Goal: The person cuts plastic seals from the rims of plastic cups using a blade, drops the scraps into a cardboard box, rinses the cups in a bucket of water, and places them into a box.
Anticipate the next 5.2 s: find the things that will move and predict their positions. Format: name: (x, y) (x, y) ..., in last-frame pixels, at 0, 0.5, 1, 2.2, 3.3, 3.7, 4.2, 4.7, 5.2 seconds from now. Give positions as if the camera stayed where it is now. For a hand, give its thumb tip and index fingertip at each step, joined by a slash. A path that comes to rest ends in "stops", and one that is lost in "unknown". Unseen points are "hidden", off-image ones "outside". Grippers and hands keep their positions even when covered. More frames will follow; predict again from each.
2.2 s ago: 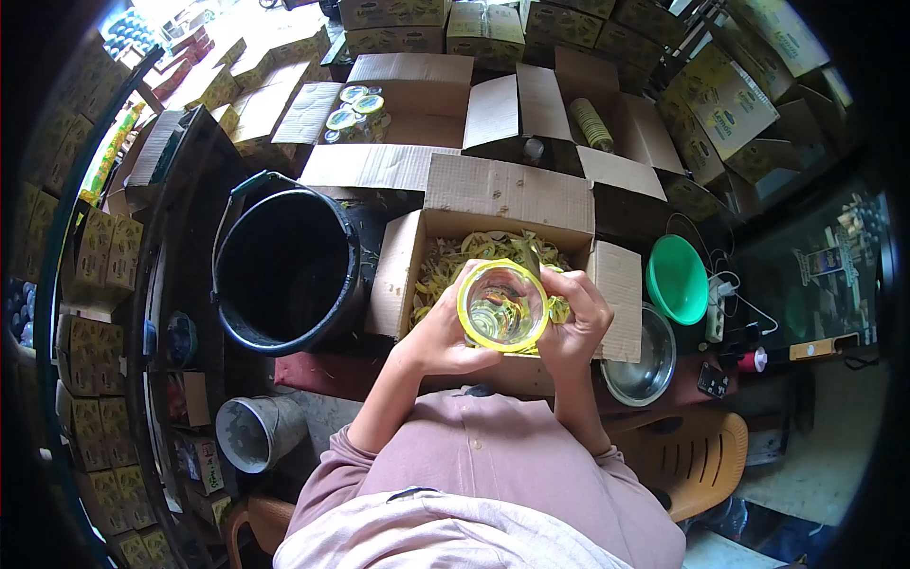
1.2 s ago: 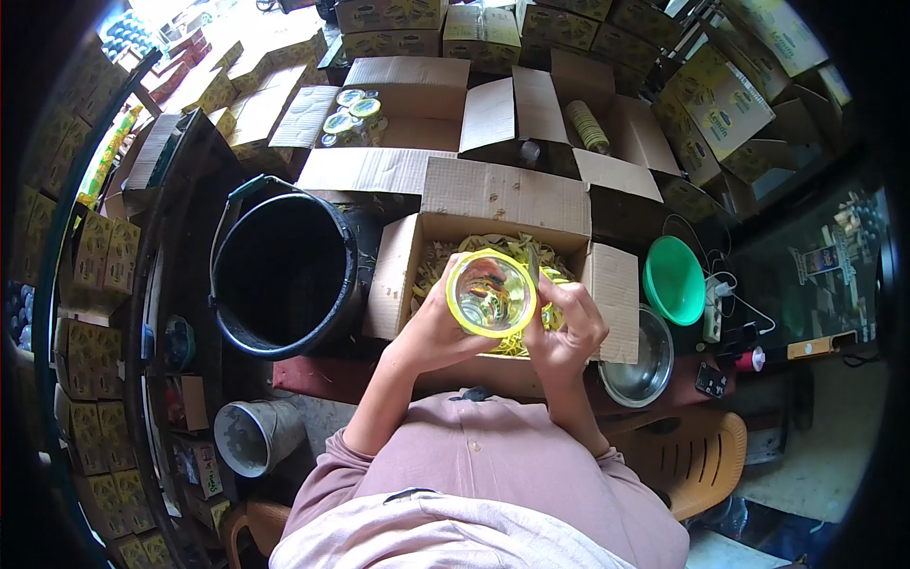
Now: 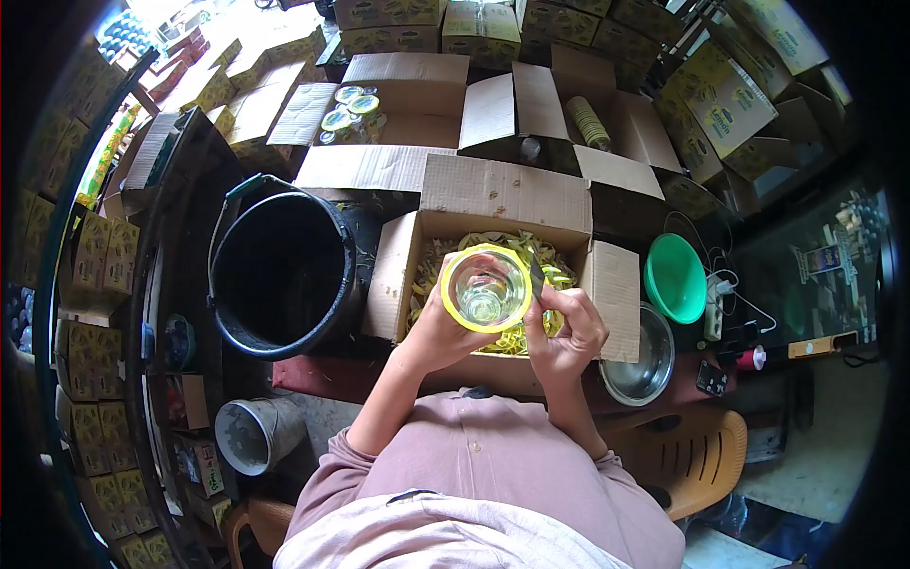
clear plastic cup with yellow rim: (486, 289) (498, 305) (484, 295) (478, 295) (484, 308) (489, 311) (486, 295) (492, 301) (499, 318)
small metal blade: (536, 276) (538, 268) (534, 286) (530, 292) (530, 292) (532, 285) (537, 294) (544, 295) (540, 285)
left hand: (509, 327)/(491, 263) (510, 346)/(505, 276) (506, 334)/(496, 263) (497, 341)/(493, 270) (508, 351)/(496, 275) (508, 353)/(505, 282) (507, 335)/(497, 266) (511, 340)/(502, 271) (507, 359)/(512, 290)

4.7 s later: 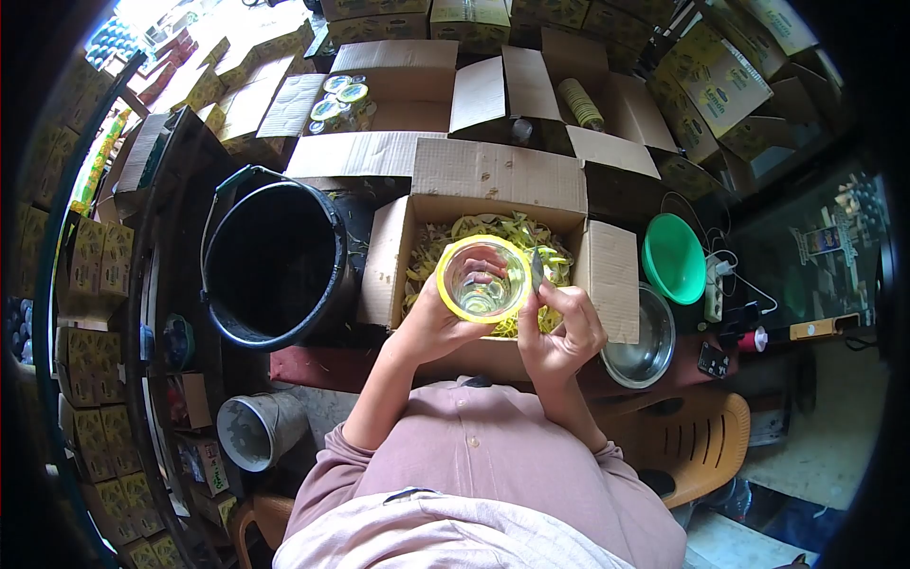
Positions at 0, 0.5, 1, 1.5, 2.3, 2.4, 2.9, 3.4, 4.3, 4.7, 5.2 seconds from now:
clear plastic cup with yellow rim: (483, 280) (491, 297) (478, 279) (487, 294) (486, 280) (486, 281) (491, 290) (488, 288) (492, 299) (487, 287) (489, 299)
left hand: (504, 320)/(492, 249) (501, 340)/(504, 268) (504, 318)/(493, 245) (502, 340)/(503, 263) (507, 321)/(491, 245) (508, 321)/(493, 245) (498, 330)/(497, 263) (496, 327)/(494, 259) (493, 338)/(496, 266) (502, 329)/(499, 264) (501, 340)/(497, 267)

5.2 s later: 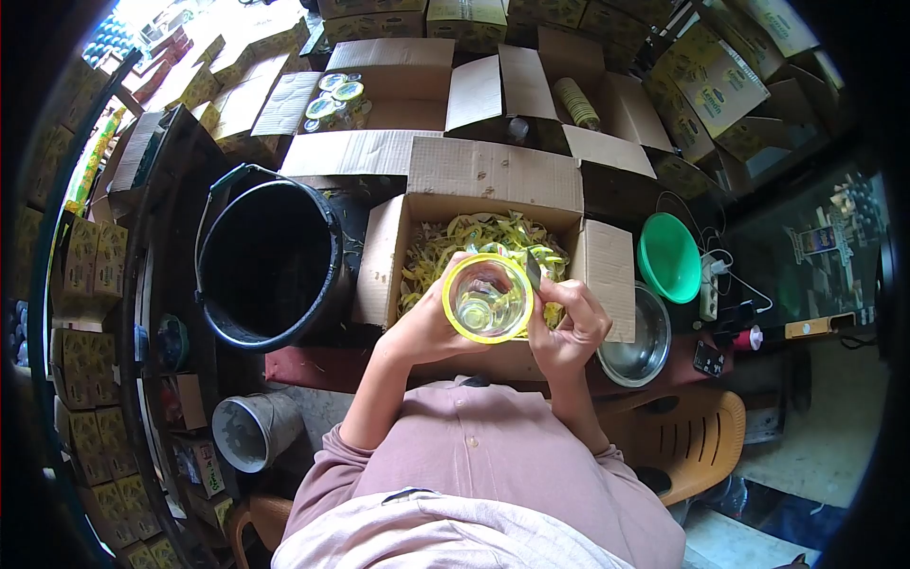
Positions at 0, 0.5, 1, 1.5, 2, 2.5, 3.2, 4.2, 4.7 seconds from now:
clear plastic cup with yellow rim: (488, 299) (488, 300) (485, 305) (484, 312) (473, 290) (476, 294) (477, 280) stops
left hand: (500, 340)/(495, 267) (493, 352)/(498, 270) (490, 358)/(496, 272) (486, 356)/(498, 282) (504, 333)/(492, 257) (495, 340)/(493, 268) (496, 320)/(485, 251) (508, 317)/(489, 250) (501, 326)/(489, 255)

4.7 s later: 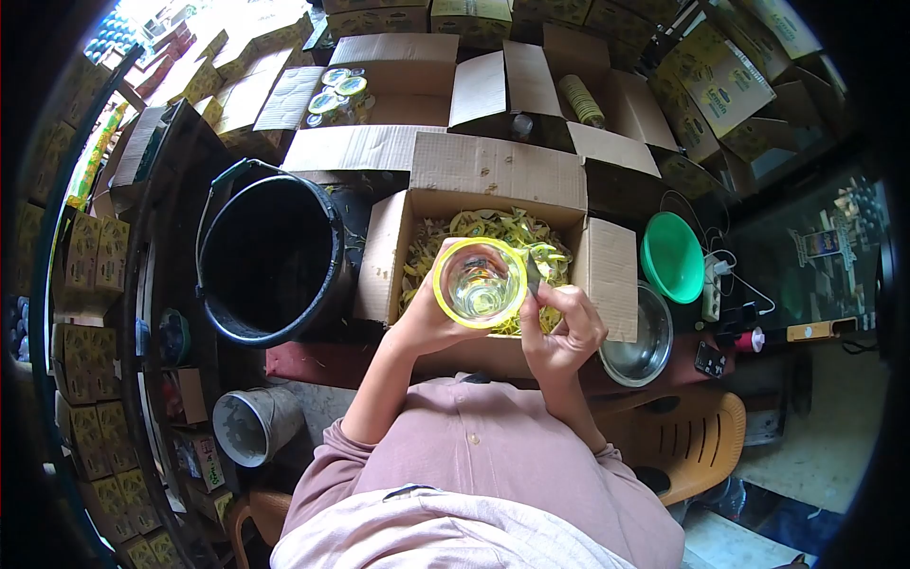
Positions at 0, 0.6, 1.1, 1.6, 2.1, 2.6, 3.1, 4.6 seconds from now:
clear plastic cup with yellow rim: (481, 283) (494, 302) (474, 286) (482, 298) (481, 301) (472, 289) (457, 262) (280, 260)
small metal blade: (533, 275) (537, 270) (526, 281) (538, 274) (547, 273) (580, 287) (633, 352) hidden
left hand: (502, 324)/(491, 253) (502, 350)/(507, 274) (502, 329)/(493, 254) (499, 348)/(502, 263) (495, 349)/(504, 271) (477, 303)/(484, 246) (439, 244)/(462, 235) (258, 272)/(268, 245)
right hand: (527, 296)/(536, 283) (532, 294)/(541, 283) (522, 301)/(531, 296) (532, 295)/(541, 284) (541, 290)/(552, 279) (582, 291)/(599, 266) (635, 350)/(644, 347) (609, 346)/(613, 348)

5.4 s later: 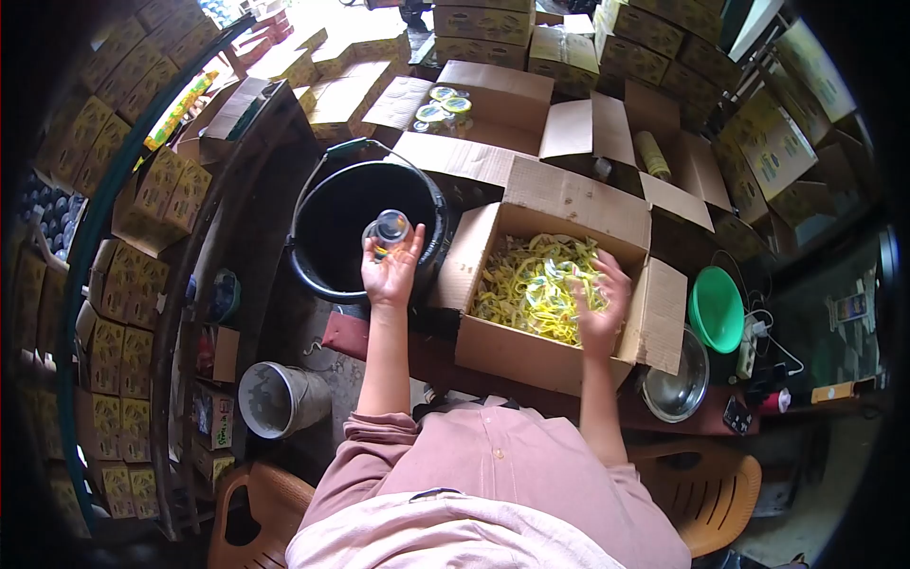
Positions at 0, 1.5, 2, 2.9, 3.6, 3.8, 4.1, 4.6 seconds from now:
clear plastic cup with yellow rim: (387, 233) (602, 164) stops
plastic cup with yellow lemon seal: (456, 105) (456, 105) (456, 105) (456, 104) (476, 100) (415, 139) (373, 238) (337, 241)
left hand: (368, 237)/(376, 227) (345, 248)/(334, 242) (349, 245)/(340, 239) (346, 257)/(333, 256) (354, 248)/(337, 239) (373, 249)/(338, 223) (386, 246)/(365, 207) (330, 230)/(331, 220)
right hand: (575, 281)/(597, 262) (600, 166)/(606, 159) (622, 136)/(627, 123) (443, 115)/(474, 97) (465, 113)/(494, 92) (406, 174)/(430, 126) (360, 270)/(379, 206) (663, 392)/(664, 396)

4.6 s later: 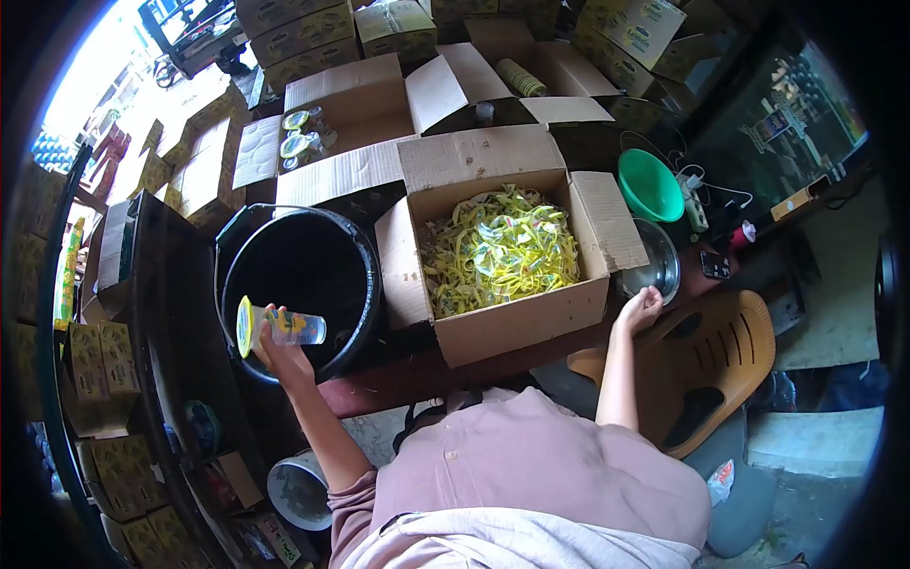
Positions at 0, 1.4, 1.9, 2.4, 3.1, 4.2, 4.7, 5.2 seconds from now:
small metal blade: hidden (274, 317) (280, 315) (302, 316) (286, 327) (286, 326) (300, 314) (334, 245)
plastic cup with yellow lemon seal: (277, 327) (293, 320) (294, 319) (292, 316) (302, 326) (301, 324) (305, 318) (309, 297)
left hand: (263, 321)/(259, 309) (324, 320)/(287, 301) (323, 318)/(288, 302) (322, 316)/(281, 301) (329, 346)/(300, 302) (327, 343)/(302, 303) (330, 329)/(307, 301) (328, 310)/(307, 285)
right hand: (647, 286)/(650, 288) (314, 315)/(281, 313) (317, 323)/(285, 320) (352, 311)/(317, 310) (320, 301)/(287, 328) (305, 307)/(291, 327) (316, 294)/(307, 313) (364, 226)/(345, 234)

